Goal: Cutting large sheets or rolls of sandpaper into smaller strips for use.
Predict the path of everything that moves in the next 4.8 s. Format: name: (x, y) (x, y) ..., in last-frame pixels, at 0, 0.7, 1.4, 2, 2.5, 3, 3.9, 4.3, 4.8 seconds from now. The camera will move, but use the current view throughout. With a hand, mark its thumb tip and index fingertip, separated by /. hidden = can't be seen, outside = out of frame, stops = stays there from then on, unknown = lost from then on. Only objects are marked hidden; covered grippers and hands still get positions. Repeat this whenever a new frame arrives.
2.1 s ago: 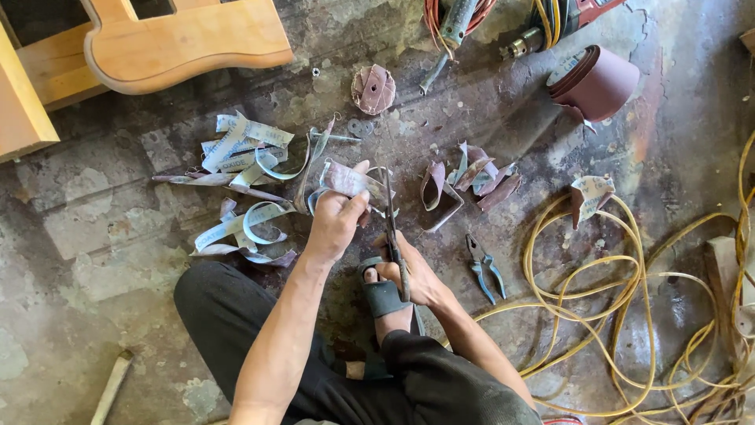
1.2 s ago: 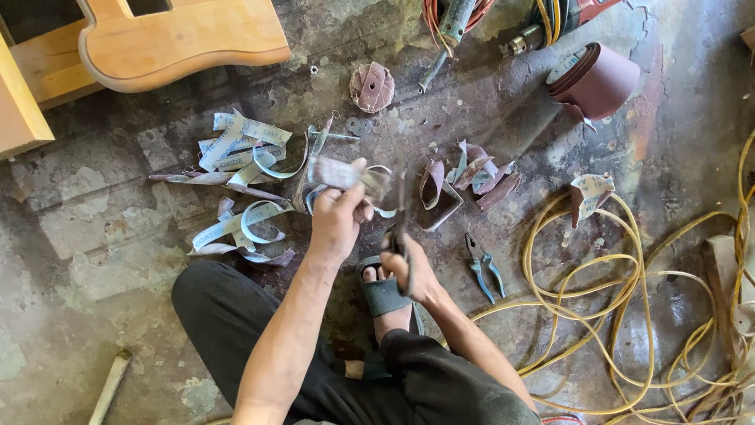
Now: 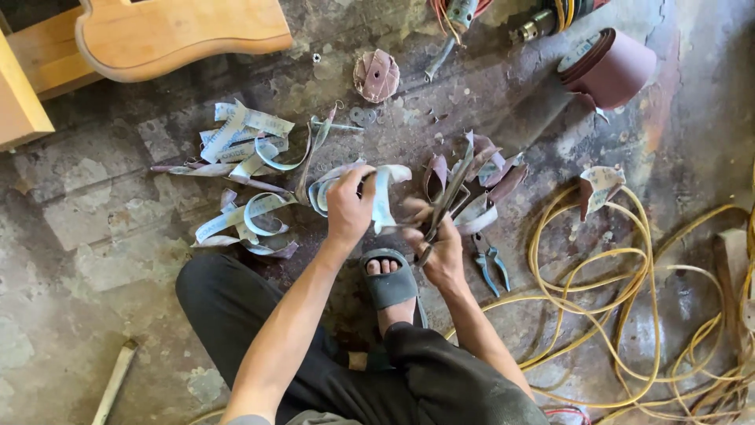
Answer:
large metal scissors: (442, 207) (463, 209) (438, 201) (431, 207) (388, 230) stops
wide sandpaper strip: (383, 192) (404, 230) (377, 193) (365, 188) (322, 175) (321, 176) (319, 190) (312, 189) (315, 179)
left hand: (375, 175)/(372, 168) (393, 230)/(408, 229) (395, 205)/(386, 200) (383, 210)/(384, 207) (369, 188)/(367, 185) (373, 192)/(371, 190) (361, 192)/(353, 154) (368, 200)/(356, 156) (368, 197)/(363, 163)
right hand: (409, 227)/(420, 219) (421, 213)/(435, 216) (395, 232)/(410, 223) (402, 229)/(410, 230) (375, 258)/(379, 241) (381, 257)/(391, 250) (377, 265)/(375, 247) (377, 266)/(383, 250) (383, 260)/(388, 258)

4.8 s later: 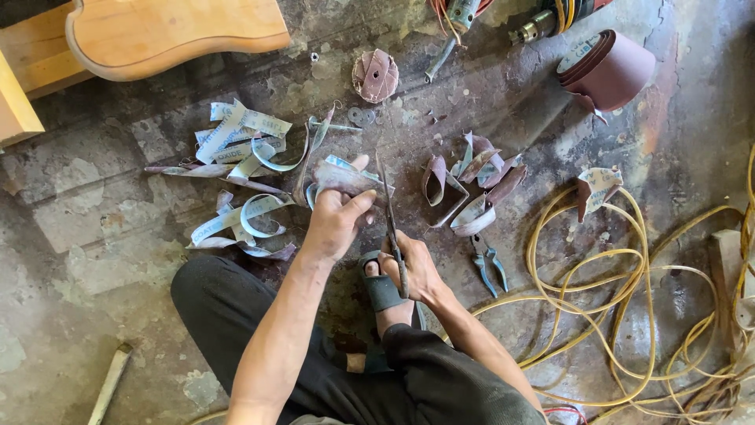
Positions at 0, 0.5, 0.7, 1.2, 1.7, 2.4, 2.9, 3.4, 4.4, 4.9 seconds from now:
large metal scissors: (392, 230) (459, 221) (469, 211) (453, 191) (439, 197) (444, 197) (398, 225) (390, 232) stops
wide sandpaper strip: (347, 177) (395, 202) (423, 213) stops
curled sandpaper strip: (332, 190) (332, 190) (332, 190) (405, 191) (400, 205) (385, 195) (343, 168) (349, 173) (351, 177) (336, 174)
left hand: (372, 195)/(367, 160) (407, 224)/(405, 217) (381, 216)/(377, 209) (374, 226)/(380, 221) (398, 228)/(399, 209) (386, 217)/(379, 196) (358, 184)/(361, 198) (370, 187)/(364, 200) (362, 186)/(365, 193) (349, 184)/(341, 149)
right hand: (385, 259)/(390, 256) (435, 236)/(432, 223) (434, 223)/(433, 219) (422, 213)/(414, 211) (405, 229)/(409, 224) (399, 232)/(414, 227) (385, 252)/(384, 248) (378, 262)/(382, 245) (384, 254)/(392, 252) (376, 268)/(376, 249)

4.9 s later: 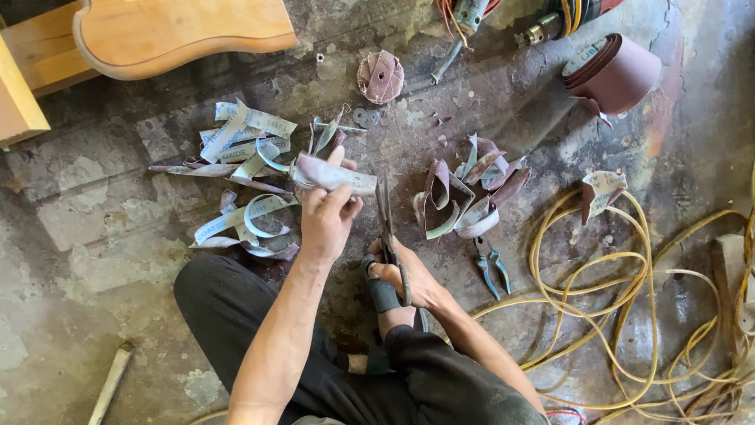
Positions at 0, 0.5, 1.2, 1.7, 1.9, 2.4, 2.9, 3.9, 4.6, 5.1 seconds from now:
large metal scissors: (388, 236) (391, 239) (391, 238) (392, 239) (392, 239) (435, 225) (462, 211) (431, 206) (442, 201) (399, 234)
curled sandpaper strip: (336, 177) (349, 189) (352, 192) (355, 194) (353, 192) (342, 185) (446, 206) stops
narrow curled sandpaper strip: hidden hidden hidden hidden hidden hidden (338, 198) (408, 213) (386, 188) (349, 170)
left hand: (348, 186)/(341, 152) (360, 198)/(362, 161) (361, 201)/(365, 165) (364, 201)/(370, 169) (364, 202)/(370, 170) (359, 194)/(358, 168) (336, 199)/(329, 191) (399, 235)/(399, 205) (398, 207)/(363, 171) (363, 179)/(366, 177)
right hand: (376, 270)/(375, 252) (373, 271)/(379, 250) (373, 272)/(381, 250) (378, 269)/(388, 257) (384, 267)/(392, 260) (407, 249)/(405, 240) (422, 233)/(422, 228) (402, 223)/(417, 220) (398, 229)/(414, 228) (388, 254)/(386, 241)

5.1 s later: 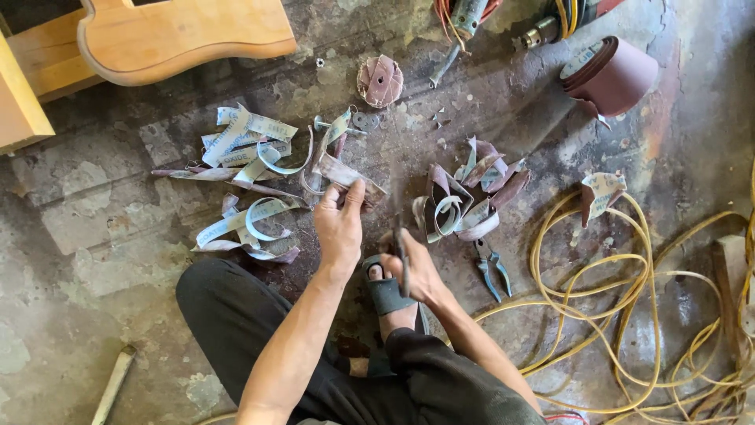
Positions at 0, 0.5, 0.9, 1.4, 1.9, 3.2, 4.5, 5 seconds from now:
large metal scissors: (399, 238) (389, 234) (393, 235) (391, 237) (390, 237) (393, 239) (479, 205) (455, 202)
narrow curled sandpaper strip: (348, 176) (349, 178) (355, 181) (341, 179) (345, 189) (350, 192) hidden hidden
narrow worn sandpaper strip: (314, 183) (314, 183) (314, 183) (314, 183) (314, 183) (314, 183) (375, 182) (409, 233)
short pale sandpaper piece: hidden hidden hidden hidden hidden hidden (355, 198) (380, 201)
left hand: (362, 184)/(365, 183) (367, 186)/(367, 184) (369, 189)/(371, 191) (353, 186)/(356, 188) (359, 194)/(355, 161) (371, 200)/(371, 178) (368, 225)/(362, 223) (407, 269)/(409, 249)
right hand: (388, 259)/(386, 246) (377, 264)/(382, 245) (381, 263)/(391, 253) (378, 264)/(382, 250) (374, 273)/(375, 259) (380, 265)/(386, 261) (444, 216)/(439, 219) (420, 236)/(425, 236)

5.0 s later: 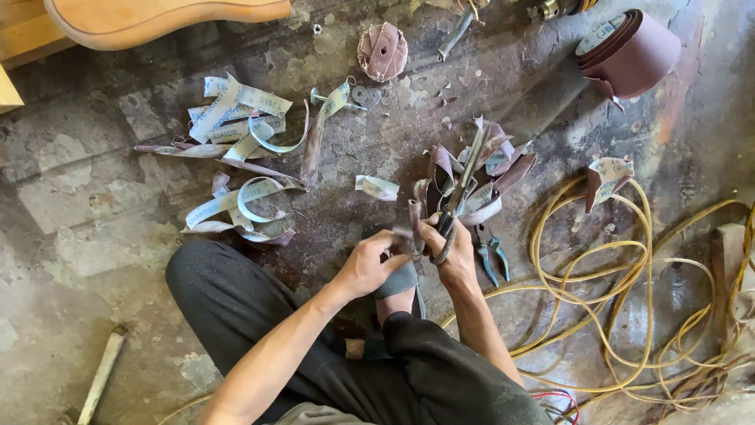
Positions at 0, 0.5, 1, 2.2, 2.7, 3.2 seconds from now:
large metal scissors: (460, 191) (441, 198) (433, 193) (441, 196) stops
narrow worn sandpaper strip: (414, 224) (405, 224) (412, 217) (386, 208) (384, 203) (381, 201)
left hand: (408, 258)/(411, 238) (398, 232)/(397, 202) (403, 244)/(410, 216) (381, 211)/(387, 188) (387, 210)/(357, 170) (387, 213)/(388, 213)
right hand: (422, 225)/(428, 225) (413, 230)/(421, 222) (418, 221)/(434, 223) (400, 235)/(415, 229) (396, 233)/(415, 228) (401, 228)/(419, 226)

